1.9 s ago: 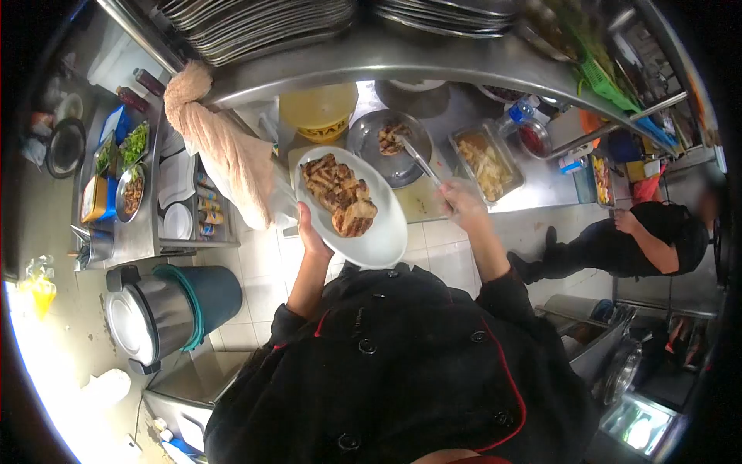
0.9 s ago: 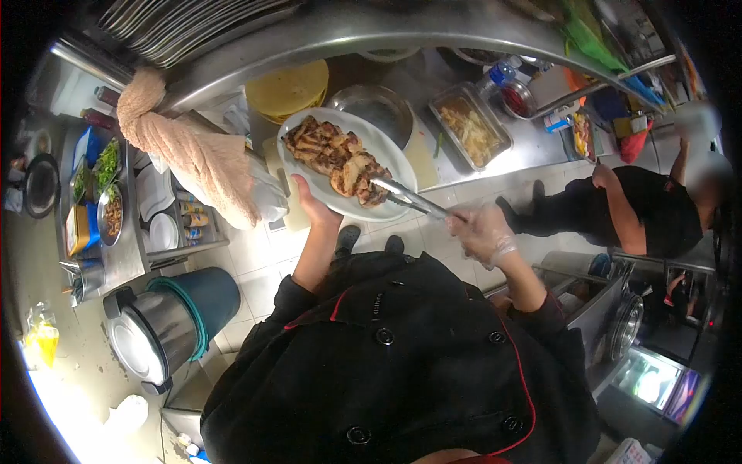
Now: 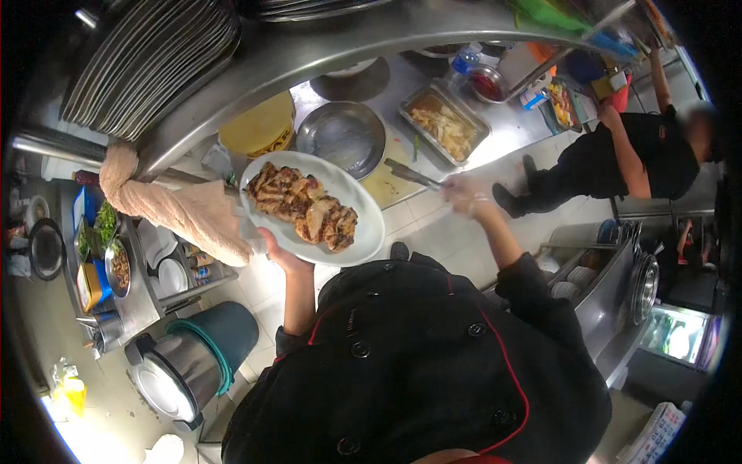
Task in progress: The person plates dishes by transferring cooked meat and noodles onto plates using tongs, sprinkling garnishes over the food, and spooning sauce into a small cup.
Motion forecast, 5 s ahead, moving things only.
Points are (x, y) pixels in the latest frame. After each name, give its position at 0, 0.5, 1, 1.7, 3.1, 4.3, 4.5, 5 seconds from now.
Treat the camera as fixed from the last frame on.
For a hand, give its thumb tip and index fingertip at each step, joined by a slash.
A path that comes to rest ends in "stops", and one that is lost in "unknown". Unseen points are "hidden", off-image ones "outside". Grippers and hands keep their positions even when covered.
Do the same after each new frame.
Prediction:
white oval plate of grilled meat: (312, 208) (312, 206) (312, 206) (326, 202) (390, 270) (375, 322) (401, 334) outside
metal tongs: (417, 177) (398, 173) (439, 196) (562, 311) (607, 261) (468, 58) outside (386, 51)
round metal pan: (341, 140) (343, 138) (395, 147) (596, 258) hidden hidden hidden hidden
portion of sliced grilled meat: (329, 223) (326, 223) (323, 222) (329, 224) (398, 297) (412, 298) (420, 290) outside
left hand: (260, 229)/(275, 200) (258, 227)/(269, 200) (256, 217)/(273, 193) (273, 186)/(290, 170) (365, 273)/(364, 248) (395, 387)/(371, 372) (450, 395)/(420, 391) outside
right hand: (440, 192)/(444, 191) (415, 184)/(418, 186) (461, 219)/(462, 219) (555, 339)/(552, 339) (599, 296)/(599, 298) (505, 80)/(486, 91) (404, 0)/(394, 20) outside/(397, 25)

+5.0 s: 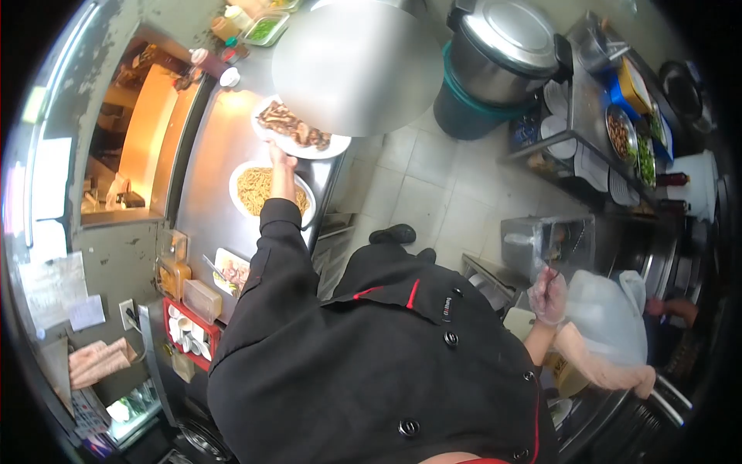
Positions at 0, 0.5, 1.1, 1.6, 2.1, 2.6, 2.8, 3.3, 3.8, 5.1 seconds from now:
white oval plate of grilled meat: (299, 128) (313, 136) hidden hidden hidden hidden hidden hidden hidden hidden
metal tongs: (540, 258) (543, 288) (456, 442) (390, 455) outside (394, 450) (401, 457) (421, 457) (411, 454) (561, 277)
rectangular steel tray: (469, 440) (469, 440) (469, 440) (469, 440) (467, 442) (472, 428) (476, 433) (486, 433) (485, 435) (571, 242)
stir-fried vegetables and shrimp: (466, 441) (466, 441) (466, 441) (466, 441) (465, 443) (465, 430) (468, 435) (476, 439) (474, 440) (569, 247)
left hand: (282, 123)/(284, 120) (335, 113)/(334, 106) (492, 399)/(492, 401) (455, 437)/(453, 435) (499, 462)/(503, 461) (504, 446)/(512, 441) (506, 448)/(515, 442) (511, 441)/(516, 436) (511, 436)/(516, 435) (583, 191)/(586, 191)
right hand: (558, 287)/(546, 272) (534, 327)/(529, 309) (427, 440)/(442, 434) (373, 455)/(381, 447) outside/(408, 455) (384, 447)/(390, 435) (391, 451)/(396, 441) (408, 449)/(408, 440) (404, 447)/(407, 434) (532, 286)/(537, 295)

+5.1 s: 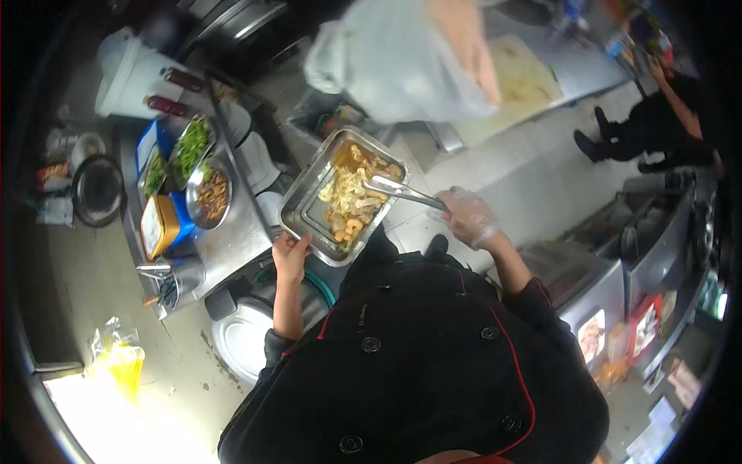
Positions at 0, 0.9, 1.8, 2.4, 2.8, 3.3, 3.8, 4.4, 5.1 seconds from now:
metal tongs: (406, 193) (314, 104) (314, 108) (313, 109) (313, 109) (310, 106) (309, 106) (309, 102) (310, 168)
rectangular steel tray: (343, 195) (271, 132) (268, 117) (267, 112) (268, 109) (267, 105) (266, 100) (269, 115) (298, 168)
stir-fried vegetables and shrimp: (352, 195) (280, 130) (277, 116) (278, 113) (278, 109) (276, 107) (274, 101) (280, 112) (308, 169)
left hand: (307, 234)/(301, 230) (247, 167)/(245, 171) (246, 140)/(242, 149) (245, 132)/(238, 142) (248, 125)/(236, 136) (242, 119)/(235, 128) (237, 109)/(233, 116) (240, 132)/(240, 135) (261, 187)/(260, 186)
right hand: (442, 212)/(440, 199) (328, 120)/(332, 119) (321, 117)/(326, 121) (322, 119)/(324, 122) (322, 118)/(325, 123) (320, 118)/(323, 119) (319, 124)/(321, 123) (316, 112)/(321, 116) (327, 188)/(333, 173)

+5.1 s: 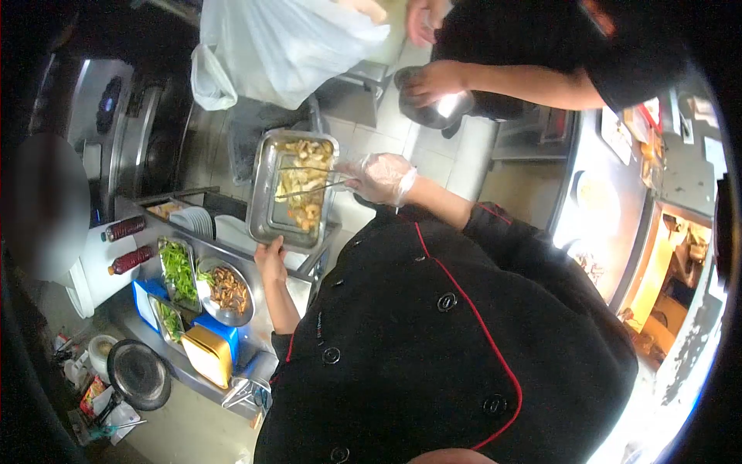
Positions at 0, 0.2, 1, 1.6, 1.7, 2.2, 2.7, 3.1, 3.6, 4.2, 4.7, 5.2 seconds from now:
metal tongs: (317, 181) (377, 192) (603, 253) (616, 219) (615, 219) (616, 218) (621, 234) (625, 235) (617, 217) (615, 218) (631, 214) (629, 212)
rectangular steel tray: (293, 190) (339, 192) (589, 202) (608, 187) (611, 190) (614, 190) (611, 183) (616, 186) (630, 201) (626, 196) (634, 205) (640, 217)
stir-fried vegetables and shrimp: (304, 183) (347, 186) (584, 206) (600, 189) (602, 191) (605, 191) (607, 193) (611, 199) (617, 206) (613, 203) (624, 218) (621, 210)
left hand: (281, 236)/(277, 236) (320, 239)/(309, 230) (556, 195)/(558, 188) (592, 181)/(594, 171) (597, 184)/(599, 174) (606, 182)/(606, 172) (600, 175)/(599, 167) (608, 179)/(605, 168) (625, 196)/(623, 184) (620, 188)/(619, 176) (630, 197)/(629, 190) (636, 210)/(637, 202)
right hand: (349, 184)/(340, 167) (400, 203)/(390, 183) (591, 274)/(598, 267) (609, 239)/(609, 237) (608, 237)/(607, 235) (608, 240)/(604, 240) (618, 251)/(614, 250) (621, 251)/(616, 252) (608, 239)/(607, 236) (609, 238)/(604, 237) (624, 234)/(621, 231) (621, 230)/(617, 227)

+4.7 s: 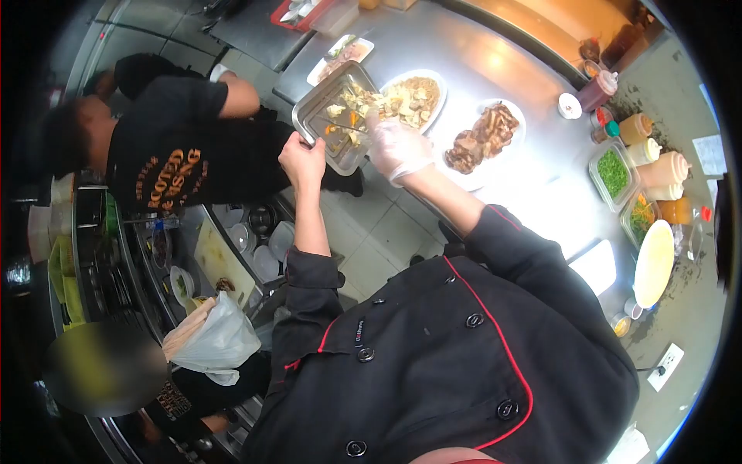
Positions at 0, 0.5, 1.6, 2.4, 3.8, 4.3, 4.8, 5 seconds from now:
metal tongs: (350, 123) (370, 100) (382, 124) (402, 89) (406, 87) (430, 144) (428, 151) (429, 140)
rectangular steel tray: (340, 117) (343, 117) (322, 103) (371, 71) (355, 87) (301, 116) (286, 148) (283, 160)
stir-fried vegetables and shrimp: (383, 107) (373, 111) (382, 107) (399, 111) stops
left hand: (320, 136)/(312, 137) (325, 137)/(315, 137) (302, 135)/(291, 137) (340, 85)/(330, 73) (324, 102)/(314, 94) (284, 146)/(277, 154) (277, 185)/(270, 188) (274, 200)/(267, 202)
right hand: (380, 136)/(383, 131) (395, 118)/(396, 118) (410, 132)/(414, 132) (425, 95)/(429, 96) (427, 90)/(428, 90) (453, 141)/(461, 138) (449, 150)/(456, 149) (452, 140)/(459, 140)

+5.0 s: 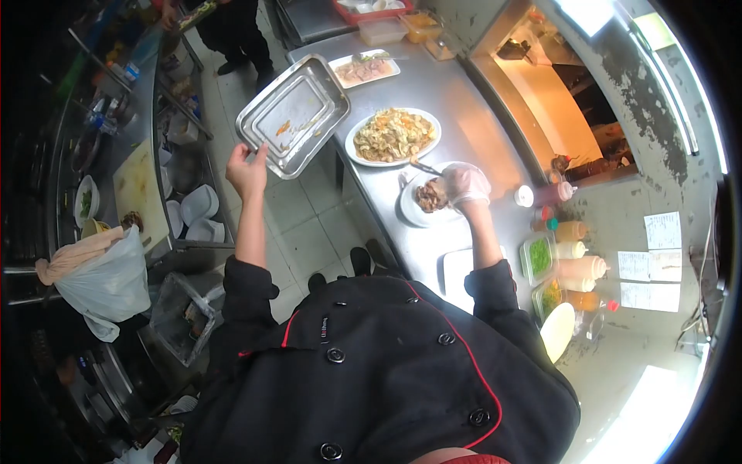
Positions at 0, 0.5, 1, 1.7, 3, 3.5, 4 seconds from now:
metal tongs: (428, 169) (438, 128) (264, 222) (290, 131) outside outside outside
rectangular steel tray: (293, 116) (263, 184) (246, 210) (239, 178) (247, 7) outside outside
left hand: (260, 149)/(251, 148) (245, 227)/(237, 223) (238, 246)/(234, 247) (228, 209)/(232, 211) (228, 26)/(230, 28) outside outside
right hand: (448, 178)/(451, 181) (462, 132)/(463, 136) (290, 220)/(290, 209) (302, 143)/(305, 149) (303, 0)/(308, 12) outside outside

